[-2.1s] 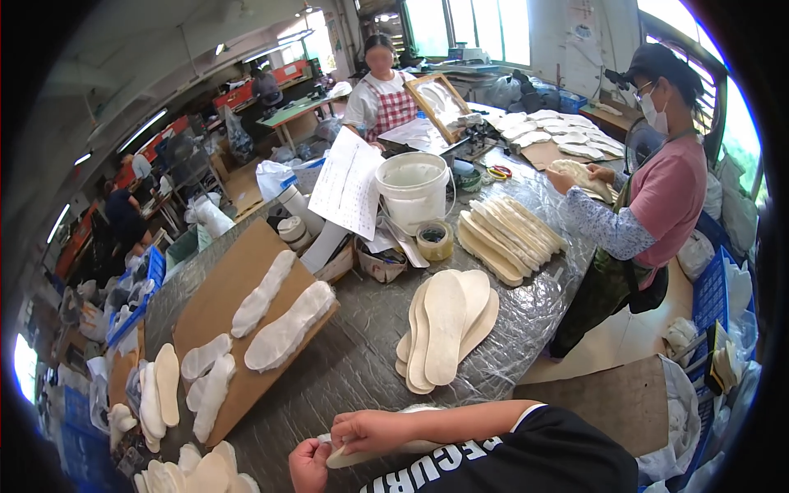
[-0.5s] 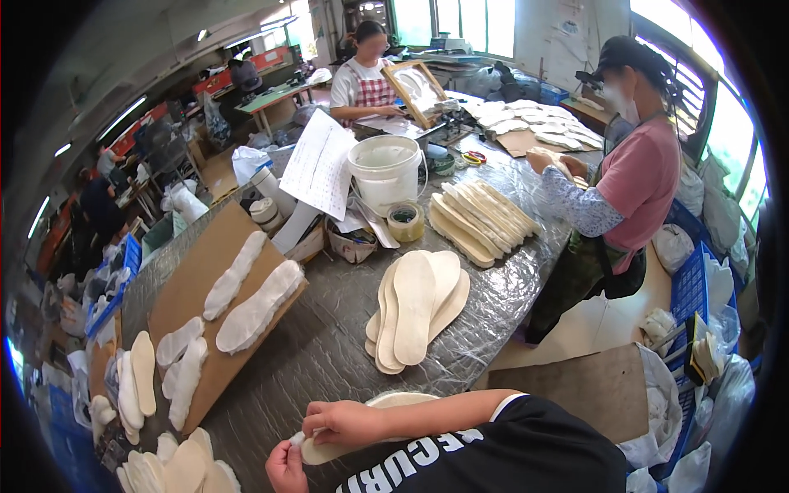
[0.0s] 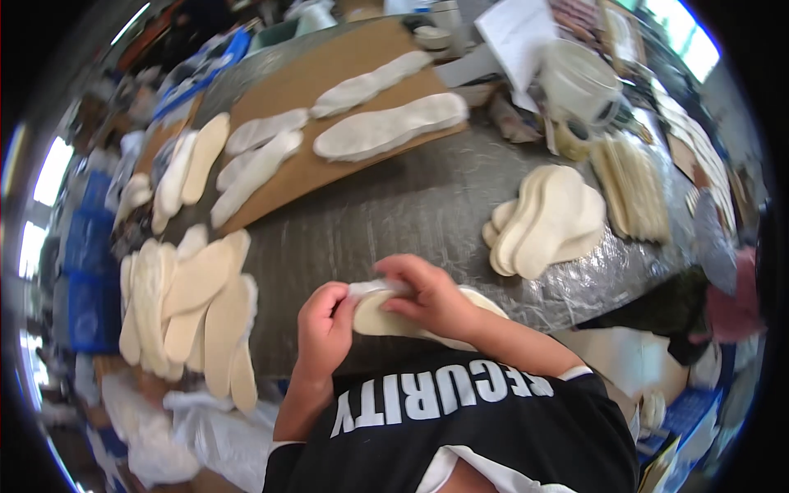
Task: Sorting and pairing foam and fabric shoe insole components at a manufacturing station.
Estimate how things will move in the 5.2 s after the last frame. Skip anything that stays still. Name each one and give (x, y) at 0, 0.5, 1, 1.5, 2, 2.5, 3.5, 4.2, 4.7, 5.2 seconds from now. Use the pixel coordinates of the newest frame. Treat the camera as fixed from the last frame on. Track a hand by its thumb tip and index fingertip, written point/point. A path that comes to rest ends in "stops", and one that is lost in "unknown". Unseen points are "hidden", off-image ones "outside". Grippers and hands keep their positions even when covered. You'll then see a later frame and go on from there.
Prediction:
cream felt insole with fleece backing: (419, 318) (418, 320) (418, 312) (397, 287) (418, 301) (414, 284) (403, 264) (401, 273) (406, 273) (459, 224)
left hand: (350, 297)/(349, 297) (354, 312)/(349, 315) (349, 300)/(351, 297) (330, 269)/(338, 268) (372, 304)/(357, 284) (394, 320)/(402, 312) (379, 270)/(374, 232) (338, 274)/(329, 249) (349, 257)/(354, 255) (422, 217)/(426, 213)
right hand: (386, 310)/(378, 272) (390, 322)/(383, 296) (391, 307)/(393, 301) (416, 329)/(395, 248) (430, 329)/(395, 279) (433, 305)/(422, 262) (413, 322)/(423, 255) (416, 279)/(423, 271) (399, 268)/(402, 264) (466, 197)/(459, 207)

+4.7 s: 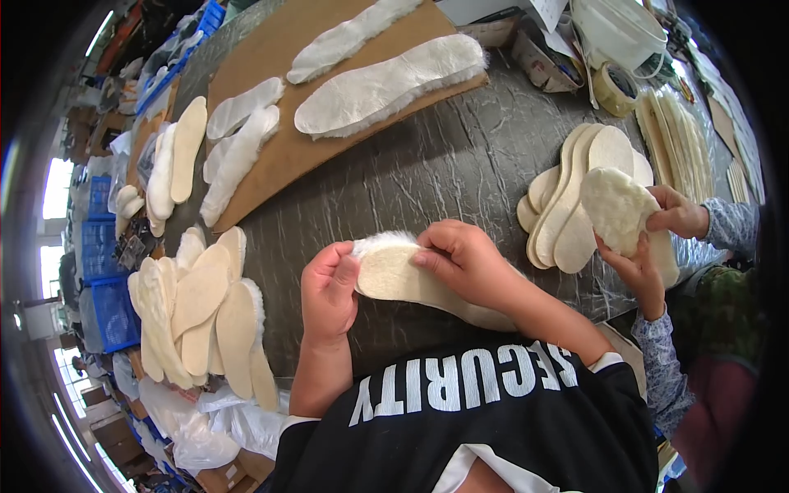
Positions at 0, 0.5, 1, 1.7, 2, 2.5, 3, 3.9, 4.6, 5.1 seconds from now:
cream felt insole with fleece backing: (425, 281) (469, 212) (504, 204) (492, 181) (470, 186) (484, 187) (409, 232) (173, 151) stops
white fleece insole: (390, 85) (390, 85) (390, 85) (390, 85) (390, 85) (390, 85) (390, 85) (395, 84) (430, 259) (436, 259)
left hand: (354, 258)/(362, 249) (444, 203)/(450, 190) (549, 187)/(539, 200) (492, 196)/(495, 193) (469, 197)/(475, 195) (476, 205)/(480, 200) (356, 281)/(361, 259) (334, 137)/(335, 131) (457, 230)/(452, 243) (339, 247)/(341, 244)
right hand: (418, 262)/(422, 254) (501, 167)/(492, 180) (578, 189)/(566, 174) (588, 189)/(575, 170) (580, 187)/(559, 171) (544, 192)/(542, 165) (497, 260)/(483, 243) (483, 271)/(471, 255) (499, 271)/(489, 231) (501, 266)/(513, 232)

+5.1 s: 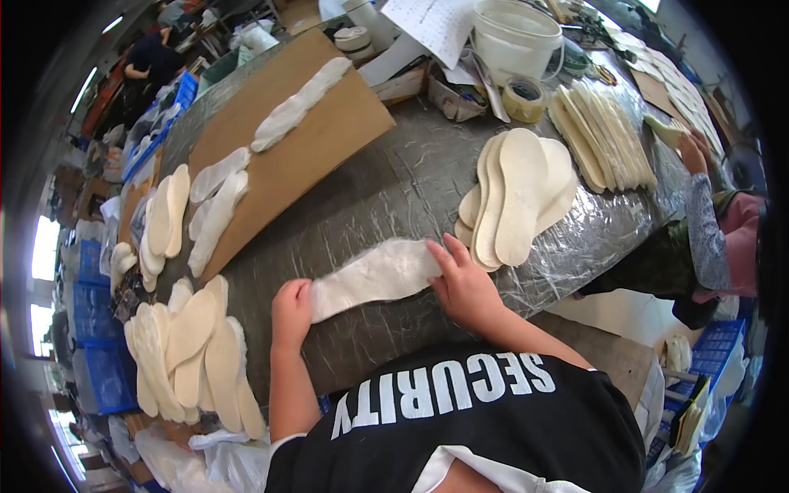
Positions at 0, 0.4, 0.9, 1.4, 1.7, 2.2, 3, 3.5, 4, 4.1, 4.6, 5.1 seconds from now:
white fleece insole: (374, 276) (381, 276) (395, 239) stops
cream felt insole: (520, 197) (517, 195) (562, 162) (440, 208) (319, 254) (372, 267) (406, 263) (405, 265) (406, 265) (406, 264) (403, 266) (400, 267)
left hand: (302, 286)/(303, 285) (323, 286)/(329, 278) (475, 272)/(483, 262) (367, 202)/(450, 184) (253, 260)/(313, 201) (358, 337)/(330, 270) (378, 328)/(362, 270) (377, 328)/(362, 270) (379, 325)/(363, 269) (378, 324)/(364, 268) (373, 322)/(366, 268) (366, 318)/(371, 266)
right hand: (436, 275)/(436, 241) (508, 272)/(509, 241) (597, 182)/(585, 176) (466, 291)/(456, 275) (413, 327)/(415, 271) (445, 296)/(454, 251) (445, 296)/(448, 250) (444, 297)/(447, 249) (443, 297)/(446, 249) (443, 297)/(446, 250) (442, 295)/(444, 250) (441, 298)/(442, 255)

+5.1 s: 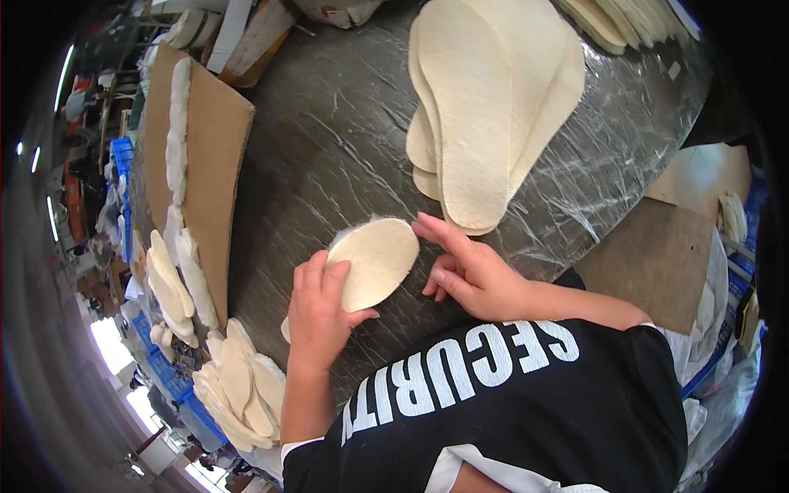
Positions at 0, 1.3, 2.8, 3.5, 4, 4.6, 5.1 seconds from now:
white fleece insole: (345, 230) (326, 264) (315, 281) (302, 276) (302, 281) (298, 287) (286, 286)
cream felt insole: (367, 267) (361, 291) (350, 298) (345, 272) (318, 280) stops
left hand: (368, 315)/(343, 265) (327, 307)/(322, 305) (305, 321)/(300, 323) (307, 297)/(316, 297) (294, 290)/(303, 288) (288, 297)/(296, 289) (283, 298)/(295, 297)
right hand: (438, 277)/(421, 219) (433, 296)/(375, 249) (419, 310)/(370, 269) (323, 280)/(316, 276) (303, 278)/(284, 263) (341, 296)/(279, 276) (342, 295)/(275, 274)

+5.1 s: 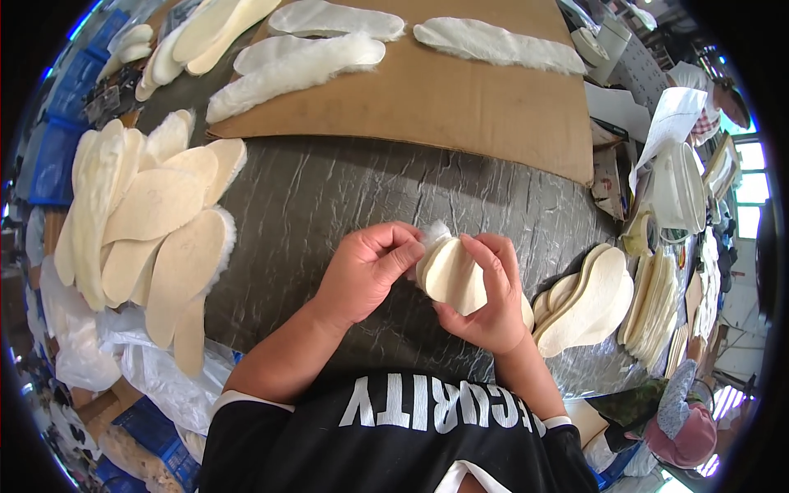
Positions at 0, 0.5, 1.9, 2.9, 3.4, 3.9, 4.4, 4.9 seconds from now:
white fleece insole: (430, 243) (436, 240) (413, 279) (420, 324) (408, 321) (402, 329) (414, 319) (444, 350)
cream felt insole: (466, 281) (469, 281) (428, 308) (424, 341) (419, 339) (413, 341) (425, 340) (455, 339)
left hand: (418, 247)/(419, 257) (423, 250)/(423, 261) (361, 316)/(360, 280) (387, 348)/(386, 334) (384, 339)/(380, 324) (399, 360)/(402, 325) (389, 329)/(385, 320) (408, 361)/(421, 311)
right hand: (444, 300)/(464, 238) (445, 302)/(465, 239) (442, 314)/(449, 269) (433, 351)/(437, 320) (420, 343)/(430, 326) (421, 349)/(431, 335) (432, 359)/(425, 310) (459, 382)/(424, 313)

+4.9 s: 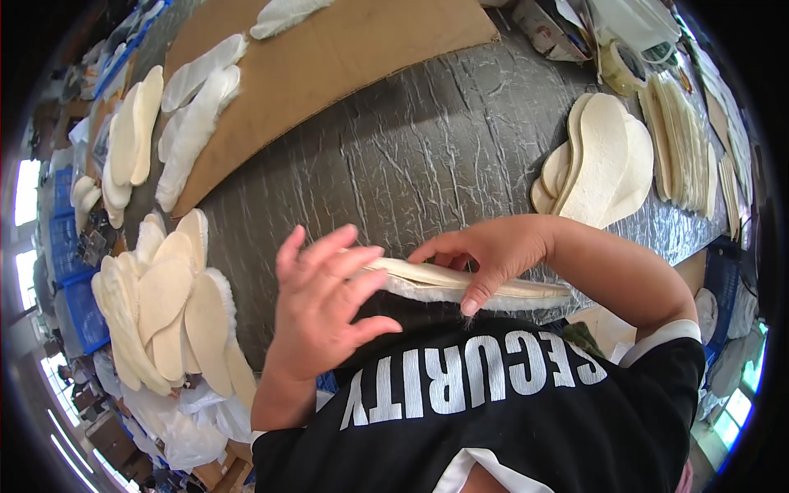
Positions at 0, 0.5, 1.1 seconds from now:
white fleece insole: (444, 293) (457, 316) (411, 313)
cream felt insole: (450, 277) (460, 303) (410, 296)
left hand: (396, 324)/(376, 271) (416, 310)/(413, 287) (365, 312)/(345, 270)
right hand: (466, 324)/(414, 263) (465, 339)/(413, 300) (496, 293)/(466, 288)

